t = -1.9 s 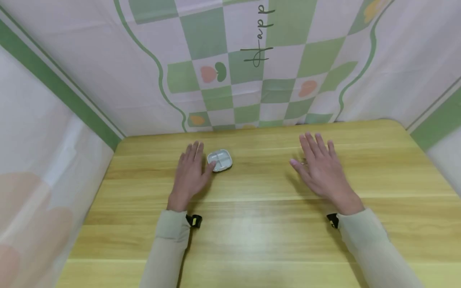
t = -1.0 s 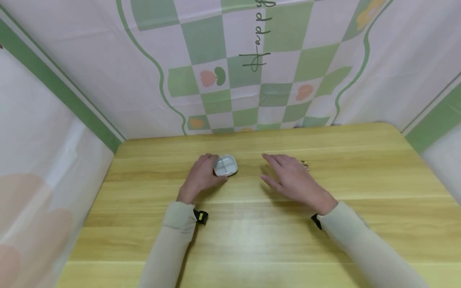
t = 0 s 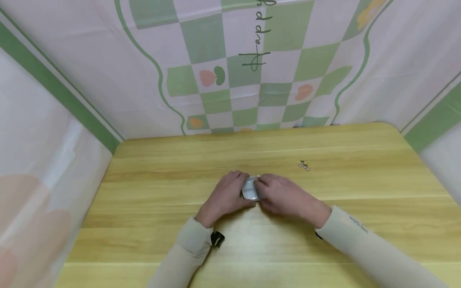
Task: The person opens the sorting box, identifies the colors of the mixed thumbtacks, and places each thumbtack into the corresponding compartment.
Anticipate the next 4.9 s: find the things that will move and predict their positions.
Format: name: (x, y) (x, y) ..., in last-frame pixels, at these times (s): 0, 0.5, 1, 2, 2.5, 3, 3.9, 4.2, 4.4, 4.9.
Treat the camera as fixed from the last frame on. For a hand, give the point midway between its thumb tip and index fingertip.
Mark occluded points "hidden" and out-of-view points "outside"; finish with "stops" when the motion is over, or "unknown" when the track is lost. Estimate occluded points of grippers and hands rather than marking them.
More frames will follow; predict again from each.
right hand: (266, 191) (268, 195) (265, 196) (265, 187) (263, 170) (262, 168) (292, 154) (309, 155) (310, 162) (309, 165)

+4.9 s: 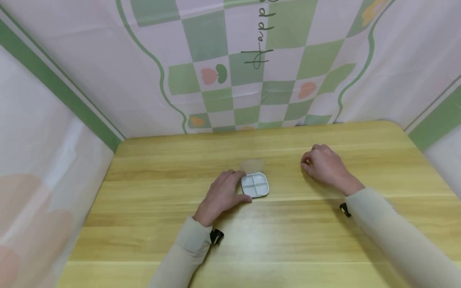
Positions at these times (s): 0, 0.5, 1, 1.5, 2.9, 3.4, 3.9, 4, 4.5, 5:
white thumbtack: (303, 165) (300, 163) (285, 161) (272, 171) (257, 178) stops
right hand: (312, 164) (309, 162) (296, 162) (282, 172) (267, 177) (267, 177) (269, 177) (271, 177) (287, 173) (304, 167)

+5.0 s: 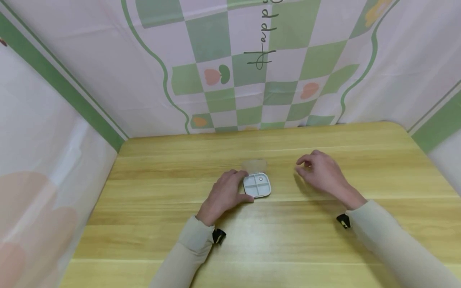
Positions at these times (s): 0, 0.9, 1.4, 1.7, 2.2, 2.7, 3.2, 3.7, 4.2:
white thumbtack: (313, 168) (313, 168) (313, 167) (312, 166) (312, 167) (308, 163) (299, 164) (287, 169) (273, 175)
right hand: (306, 168) (322, 168) (321, 168) (321, 168) (321, 168) (317, 165) (309, 164) (296, 170) (283, 175)

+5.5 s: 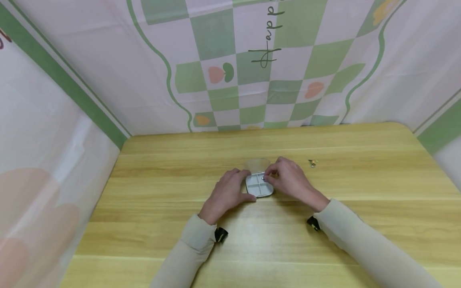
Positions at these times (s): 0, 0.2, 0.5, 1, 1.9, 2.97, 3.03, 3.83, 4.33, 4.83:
right hand: (275, 178) (275, 178) (275, 178) (276, 178) (287, 176) (310, 168) (311, 167) (321, 167) stops

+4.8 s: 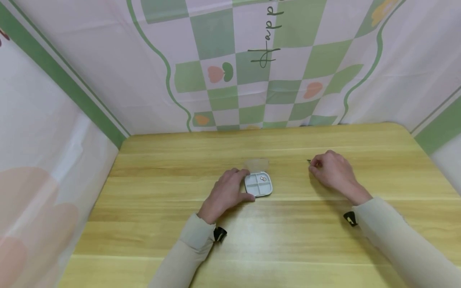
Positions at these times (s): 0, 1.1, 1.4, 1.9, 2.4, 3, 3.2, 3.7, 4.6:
silver thumbtack: (310, 166) (287, 175) (278, 179) (269, 183) (264, 185) (262, 187) stops
right hand: (320, 169) (297, 177) (289, 181) (279, 186) (275, 187) (272, 187) (272, 188) (272, 189) (282, 183)

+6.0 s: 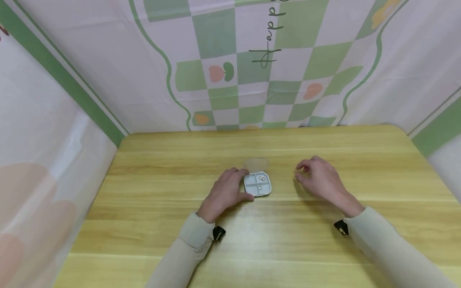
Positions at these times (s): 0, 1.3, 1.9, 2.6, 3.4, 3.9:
right hand: (306, 173) (322, 164) (322, 165) (323, 165) (321, 166) (314, 167)

